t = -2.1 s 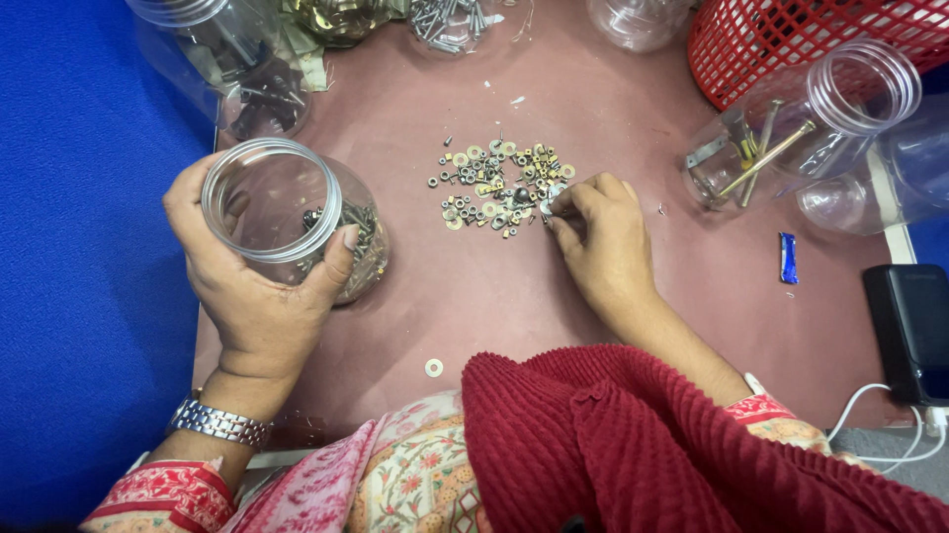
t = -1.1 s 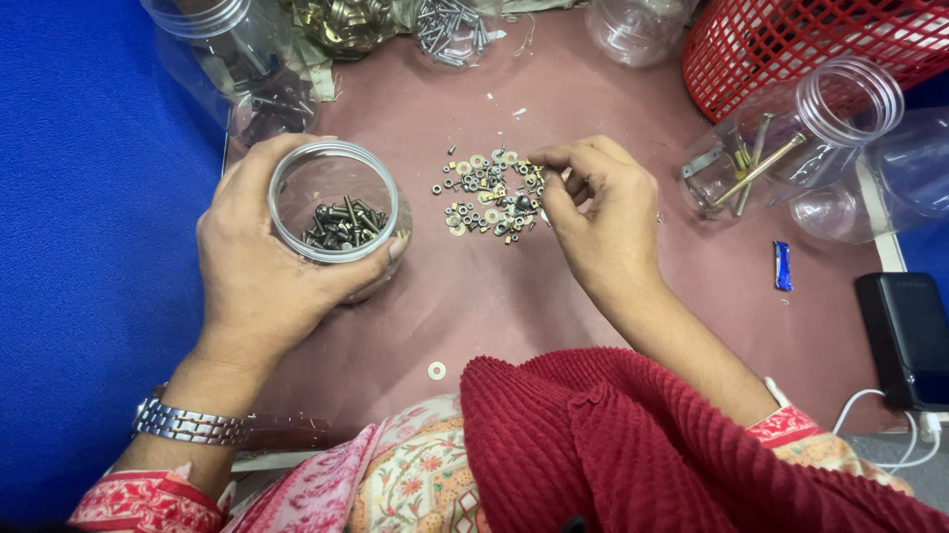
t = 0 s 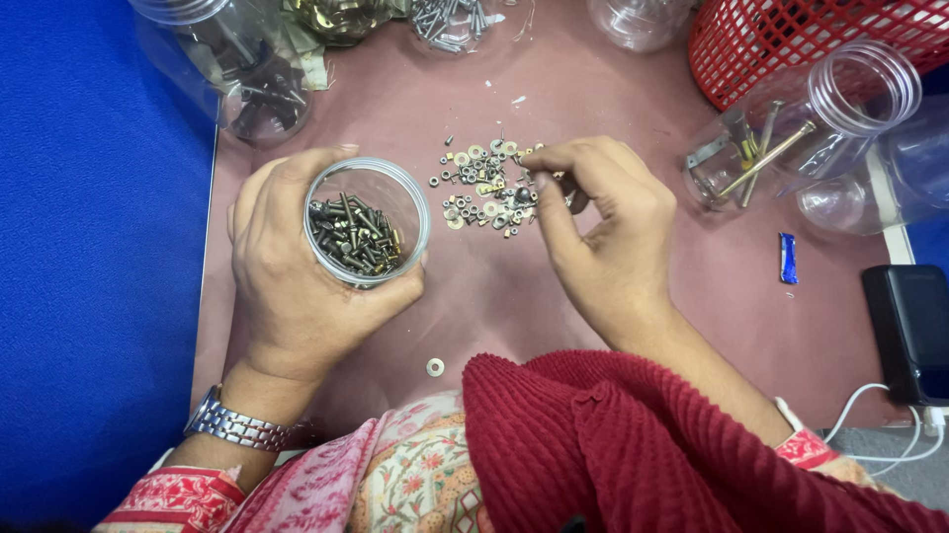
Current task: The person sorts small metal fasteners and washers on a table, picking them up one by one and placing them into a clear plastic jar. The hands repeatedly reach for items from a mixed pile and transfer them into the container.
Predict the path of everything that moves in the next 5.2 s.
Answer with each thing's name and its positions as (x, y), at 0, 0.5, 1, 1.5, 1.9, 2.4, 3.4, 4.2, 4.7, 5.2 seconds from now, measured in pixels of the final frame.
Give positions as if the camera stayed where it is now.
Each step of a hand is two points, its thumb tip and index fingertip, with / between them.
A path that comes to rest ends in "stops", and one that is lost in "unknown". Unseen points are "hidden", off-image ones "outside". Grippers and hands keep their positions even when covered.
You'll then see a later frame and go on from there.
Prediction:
clear plastic jar of dark and brass screws: (365, 222) (366, 225) (364, 229) (359, 228) (363, 229) (367, 231) (390, 236) stops
left hand: (408, 258)/(345, 158) (409, 260)/(344, 161) (408, 261)/(339, 165) (405, 256)/(333, 166) (409, 256)/(335, 166) (411, 258)/(342, 168) (427, 263)/(365, 170) stops
right hand: (546, 181)/(532, 160) (553, 247)/(542, 234) (491, 245)/(469, 217) (518, 240)/(498, 217) (486, 221)/(496, 211) (492, 210)/(500, 200) (459, 227)/(449, 202) (557, 234)/(538, 190) (554, 222)/(545, 208) (538, 222)/(541, 212)

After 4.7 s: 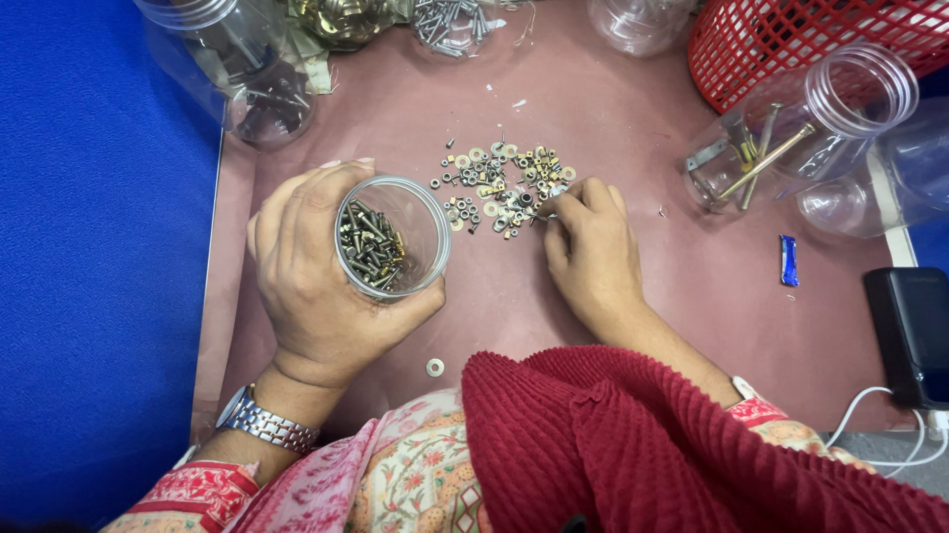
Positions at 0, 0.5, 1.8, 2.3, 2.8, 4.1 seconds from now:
right hand: (556, 227)/(548, 213) (541, 226)/(544, 217) (533, 198)/(515, 180) (557, 247)/(538, 208) (554, 249)/(522, 213) (493, 193)/(511, 183)

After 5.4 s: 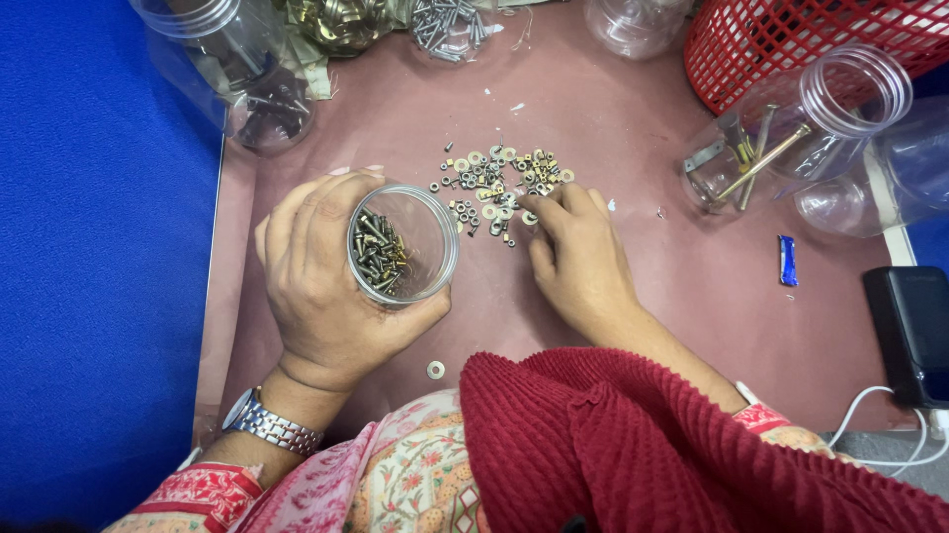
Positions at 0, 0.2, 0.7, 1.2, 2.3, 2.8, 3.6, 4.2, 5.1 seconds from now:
right hand: (538, 234)/(523, 202) (522, 221)/(501, 191) (504, 190)/(489, 174) (485, 183)/(485, 180) (403, 268)/(411, 232) (511, 216)/(513, 210) (529, 236)/(517, 226) (526, 239)/(511, 226) (511, 219)/(515, 210)

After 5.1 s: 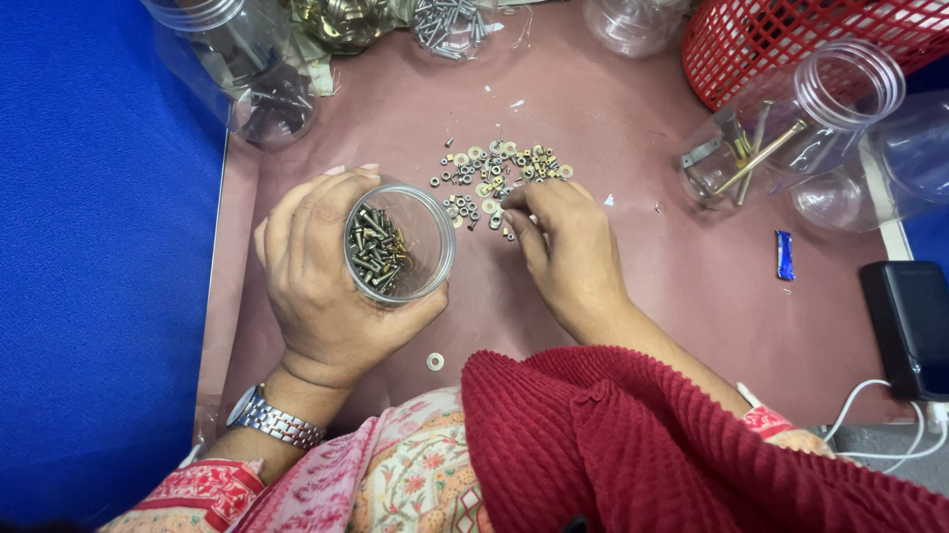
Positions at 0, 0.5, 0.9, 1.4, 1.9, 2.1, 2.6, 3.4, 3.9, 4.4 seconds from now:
left hand: (429, 268)/(372, 180) (450, 268)/(386, 187) (451, 271)/(383, 188) (432, 280)/(379, 194) (435, 273)/(377, 190) (433, 277)/(370, 190) (429, 278)/(359, 190) (429, 279)/(363, 191) stops
right hand: (507, 214)/(511, 204) (404, 278)/(403, 248) (409, 258)/(411, 233) (543, 246)/(532, 226) (533, 258)/(513, 229) (529, 241)/(512, 216) (476, 228)/(472, 219) (507, 213)/(509, 197) (410, 232)/(419, 204) (425, 229)/(425, 212)

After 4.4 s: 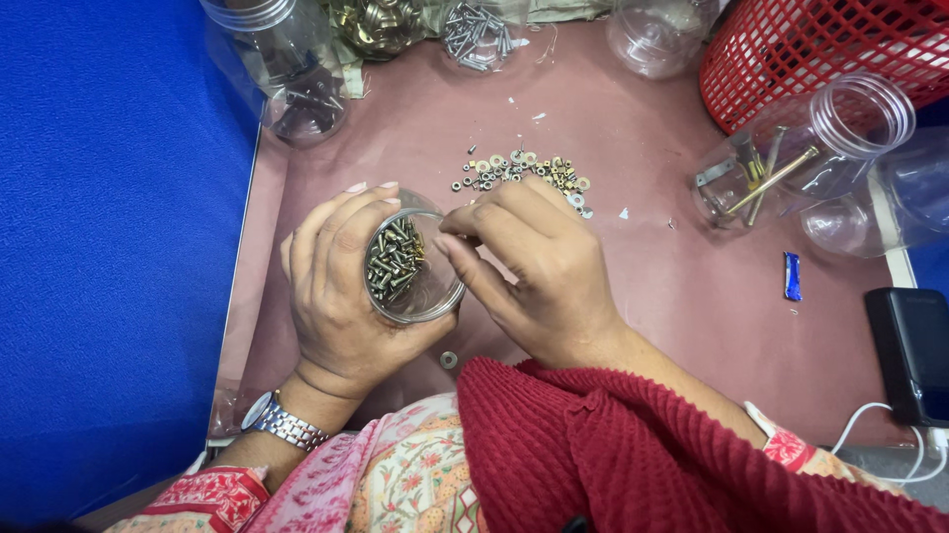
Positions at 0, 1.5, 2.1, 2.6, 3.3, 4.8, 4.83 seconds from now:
right hand: (449, 244)/(451, 228) (559, 232)/(544, 207) (547, 226)/(518, 195) (551, 209)/(527, 181) (557, 187)/(542, 171) (482, 182)/(490, 169) (471, 193)/(479, 178)

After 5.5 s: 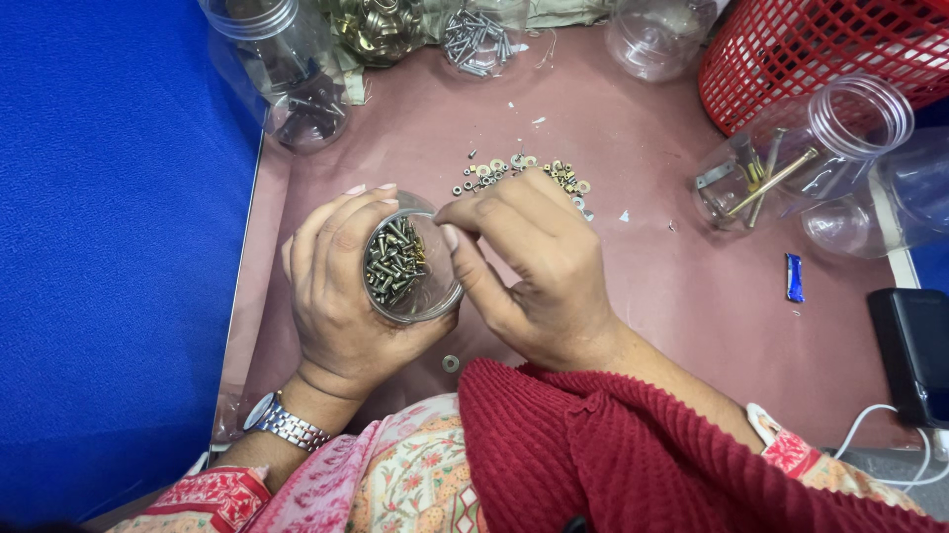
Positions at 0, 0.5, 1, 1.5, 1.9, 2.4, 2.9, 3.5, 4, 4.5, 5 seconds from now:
right hand: (452, 234)/(447, 219) (602, 228)/(586, 198) (602, 200)/(583, 177) (606, 198)/(587, 184) (589, 184)/(589, 179) (579, 184)/(579, 183) (558, 164)/(539, 147) (426, 274)/(414, 239) (576, 253)/(568, 236) (609, 220)/(599, 210) (591, 202)/(592, 195)

